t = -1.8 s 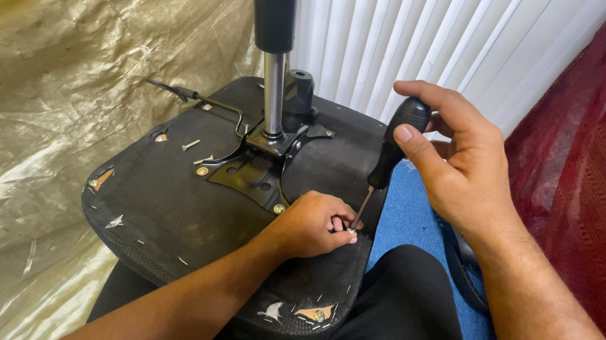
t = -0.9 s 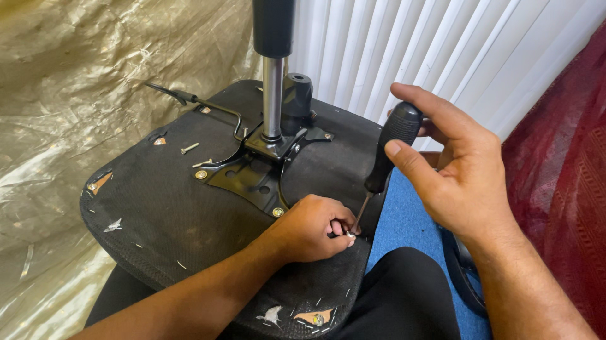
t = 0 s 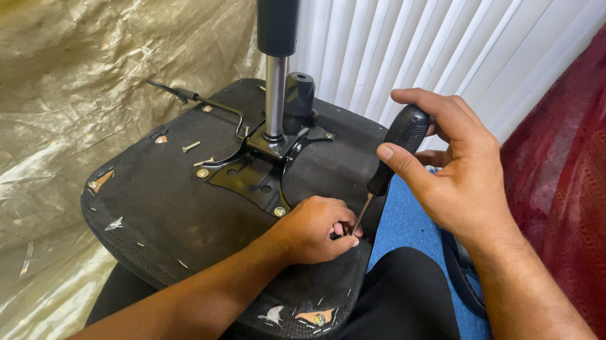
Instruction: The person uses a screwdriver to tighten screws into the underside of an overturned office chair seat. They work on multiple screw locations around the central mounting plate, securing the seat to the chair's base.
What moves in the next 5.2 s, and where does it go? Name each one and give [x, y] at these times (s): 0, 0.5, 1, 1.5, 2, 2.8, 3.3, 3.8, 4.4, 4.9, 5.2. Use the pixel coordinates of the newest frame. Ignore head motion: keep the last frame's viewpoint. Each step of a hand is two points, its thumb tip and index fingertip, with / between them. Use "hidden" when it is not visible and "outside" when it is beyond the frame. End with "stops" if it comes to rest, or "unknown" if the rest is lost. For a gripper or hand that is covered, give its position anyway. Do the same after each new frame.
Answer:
right hand: [380, 152]/[392, 94] [377, 151]/[392, 97] [376, 153]/[388, 103] [380, 148]/[379, 100] [387, 154]/[382, 90] [381, 147]/[379, 100] [384, 157]/[389, 91] [406, 146]/[396, 92] [409, 144]/[395, 91] [379, 146]/[383, 101] [391, 142]/[381, 91]

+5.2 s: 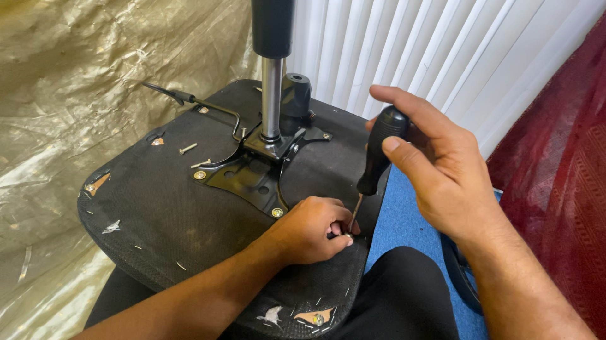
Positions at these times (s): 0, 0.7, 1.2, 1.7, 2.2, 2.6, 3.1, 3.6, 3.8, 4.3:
right hand: [386, 142]/[375, 93] [381, 142]/[381, 101] [385, 141]/[388, 90] [391, 139]/[389, 95] [382, 143]/[385, 99] [368, 156]/[374, 107] [383, 143]/[376, 97] [369, 148]/[375, 109] [383, 136]/[374, 99] [374, 143]/[375, 111]

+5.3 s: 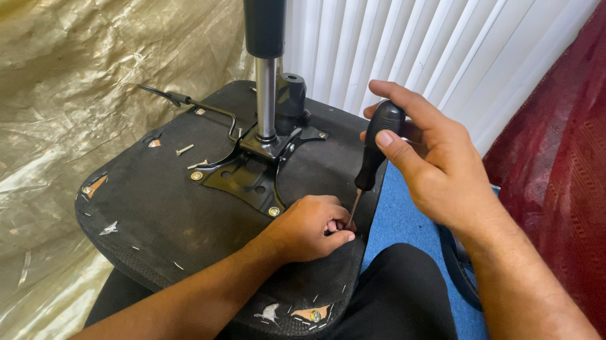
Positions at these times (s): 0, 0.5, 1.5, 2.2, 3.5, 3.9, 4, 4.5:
black-handled screwdriver: [373, 158] [373, 160] [376, 165] [376, 167] [372, 164] [374, 164] [377, 165] [385, 167]
left hand: [351, 239]/[348, 232] [352, 243]/[349, 233] [348, 241]/[350, 233] [349, 245]/[350, 234] [364, 237]/[362, 226] [366, 237]/[371, 217] [366, 239]/[368, 214] [362, 236]/[368, 213]
right hand: [378, 136]/[372, 87] [371, 146]/[370, 89] [362, 162]/[372, 110] [359, 161]/[369, 107] [384, 134]/[373, 101] [370, 141]/[374, 104] [379, 150]/[383, 105] [397, 139]/[393, 102]

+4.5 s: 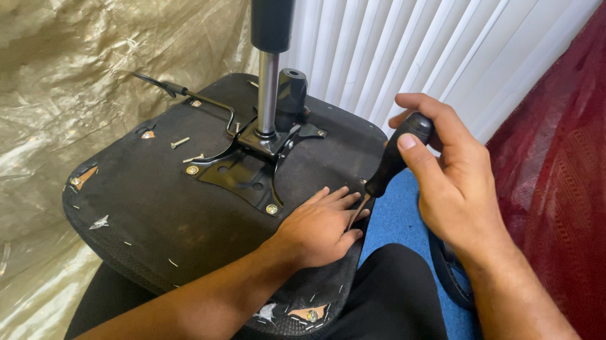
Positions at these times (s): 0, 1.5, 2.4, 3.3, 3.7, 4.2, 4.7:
black-handled screwdriver: [389, 167] [391, 177] [363, 178] [376, 172] [381, 171] [384, 171] [389, 174]
left hand: [358, 234]/[364, 211] [359, 235]/[366, 213] [355, 248]/[361, 221] [358, 237]/[362, 214] stops
right hand: [403, 139]/[400, 102] [389, 161]/[401, 125] [349, 159]/[362, 116] [378, 159]/[383, 108] [378, 149]/[384, 110] [383, 153]/[385, 116] [382, 151]/[401, 123]

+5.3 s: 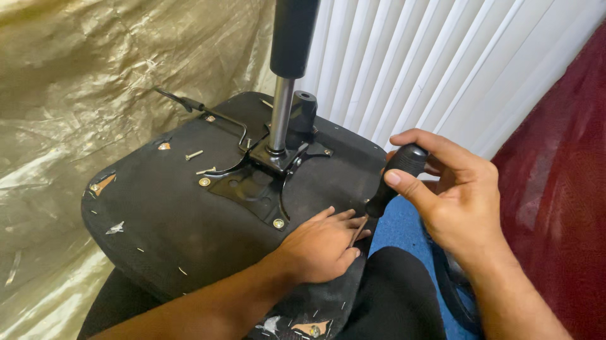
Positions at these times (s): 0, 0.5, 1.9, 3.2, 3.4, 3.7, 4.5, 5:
black-handled screwdriver: [386, 191] [389, 187] [393, 186] [380, 185] [383, 185] [381, 184] [371, 190] [372, 192]
left hand: [355, 253]/[364, 230] [347, 253]/[359, 234] [355, 257]/[370, 237] [346, 266]/[366, 242] [339, 256]/[359, 253] [328, 250]/[341, 253] [335, 257]/[342, 255] [336, 256]/[341, 255]
right hand: [388, 177]/[394, 141] [401, 173]/[399, 131] [406, 176]/[405, 132] [388, 179]/[384, 134] [396, 179]/[390, 132] [392, 178]/[388, 133] [373, 186]/[373, 144] [361, 181]/[373, 145]

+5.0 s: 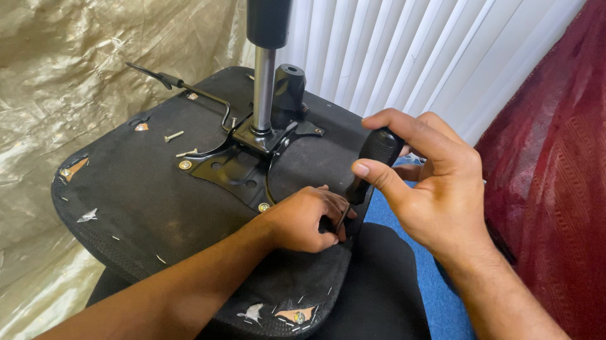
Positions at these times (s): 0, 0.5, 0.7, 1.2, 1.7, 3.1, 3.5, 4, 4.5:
left hand: [331, 242]/[336, 241] [340, 244]/[337, 236] [338, 244]/[335, 237] [349, 241]/[358, 211] [349, 239]/[357, 212] [337, 241]/[354, 216] [337, 241]/[355, 215] [336, 239]/[353, 212] [334, 241]/[349, 219]
right hand: [354, 165]/[365, 124] [370, 168]/[376, 116] [364, 165]/[376, 119] [372, 156]/[373, 115] [354, 169]/[376, 130] [373, 164]/[363, 122] [363, 162]/[374, 129] [373, 160]/[364, 112] [353, 158]/[376, 124]

